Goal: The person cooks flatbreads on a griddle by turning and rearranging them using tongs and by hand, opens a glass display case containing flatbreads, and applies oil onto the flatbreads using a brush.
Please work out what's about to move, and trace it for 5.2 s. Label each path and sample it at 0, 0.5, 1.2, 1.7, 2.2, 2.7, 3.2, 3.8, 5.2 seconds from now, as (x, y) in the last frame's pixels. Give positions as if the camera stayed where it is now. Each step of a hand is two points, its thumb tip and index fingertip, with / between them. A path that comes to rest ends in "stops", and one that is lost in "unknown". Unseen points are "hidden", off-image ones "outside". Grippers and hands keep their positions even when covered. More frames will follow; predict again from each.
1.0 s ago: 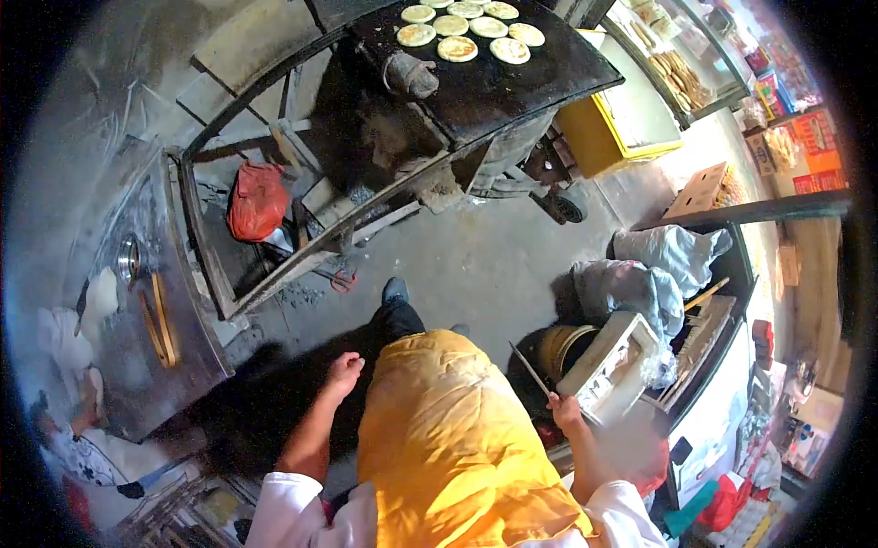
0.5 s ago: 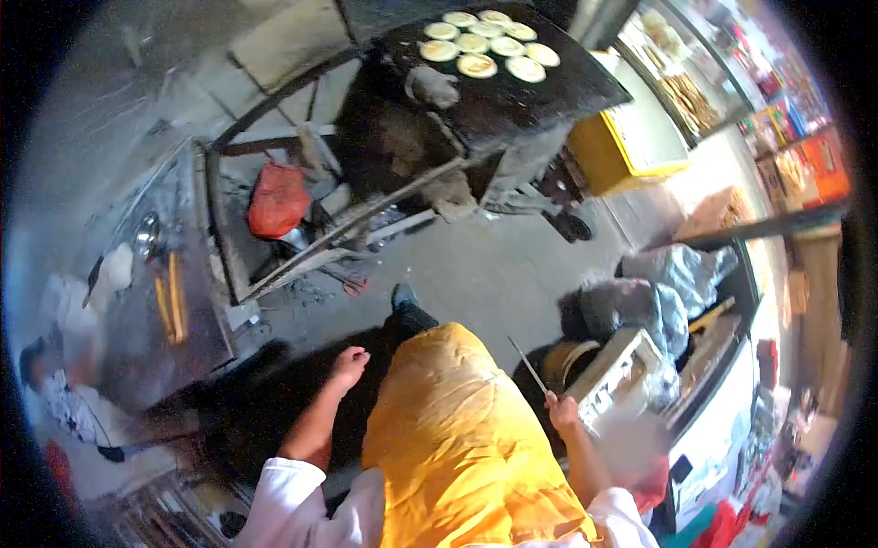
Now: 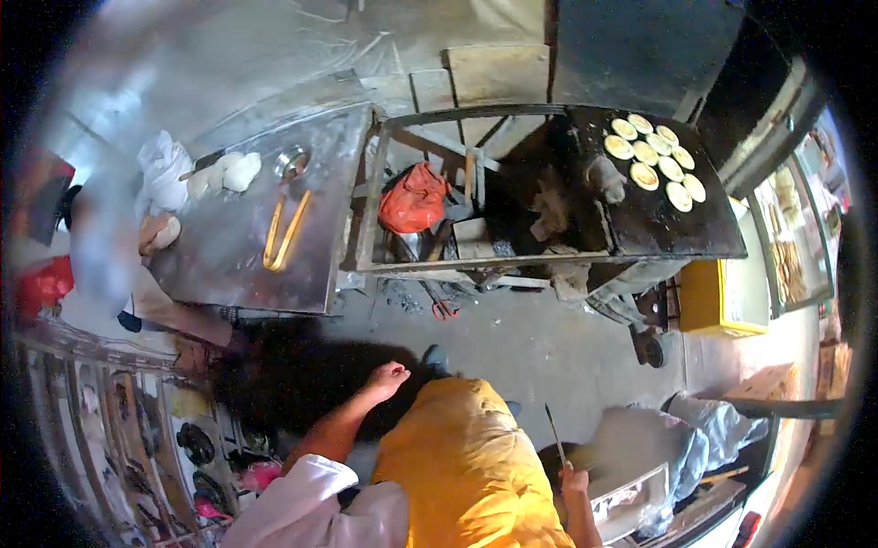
long thin metal spatula: (557, 437) (496, 401) (478, 379) (432, 377) (420, 374) (402, 351) (415, 370) (392, 396) (484, 469)
bamboo tongs: (284, 233) (284, 233) (284, 233) (284, 233) (284, 233) (284, 233) (291, 173) (298, 151) (298, 151)
steel oil bowl with brush: (291, 164) (291, 164) (291, 164) (291, 164) (297, 142) (290, 127) stops
left hand: (408, 372)/(403, 370) (309, 281)/(308, 273) (256, 219)/(259, 218) (276, 179)/(278, 180) (286, 156)/(291, 157) (278, 208)/(277, 198) (278, 172)/(279, 159) (300, 269)/(316, 243) (384, 326)/(389, 312)
right hand: (566, 464)/(564, 475) (504, 433)/(509, 437) (484, 410)/(489, 416) (425, 414)/(435, 420) (409, 402)/(414, 421) (397, 377)/(398, 394) (407, 399)/(406, 417) (383, 418)/(378, 435) (475, 495)/(467, 504)

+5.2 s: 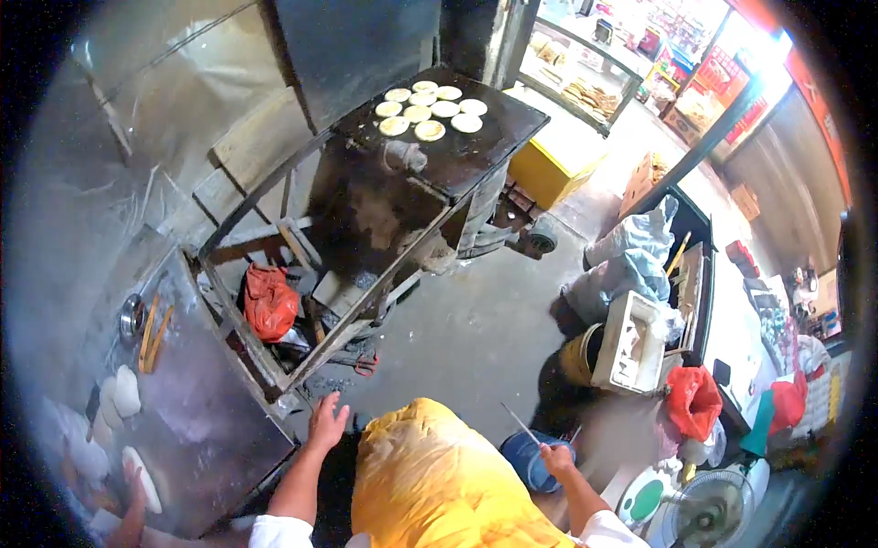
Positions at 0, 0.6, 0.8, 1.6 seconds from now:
long thin metal spatula: (523, 426) (539, 439) (541, 464) (604, 531)
left hand: (347, 410)/(339, 397) (415, 331)/(412, 334) (426, 319)/(423, 321) (497, 374)/(494, 374)
right hand: (541, 446)/(544, 457) (536, 457)/(528, 471) (524, 480)/(514, 484) (586, 529)/(586, 532)

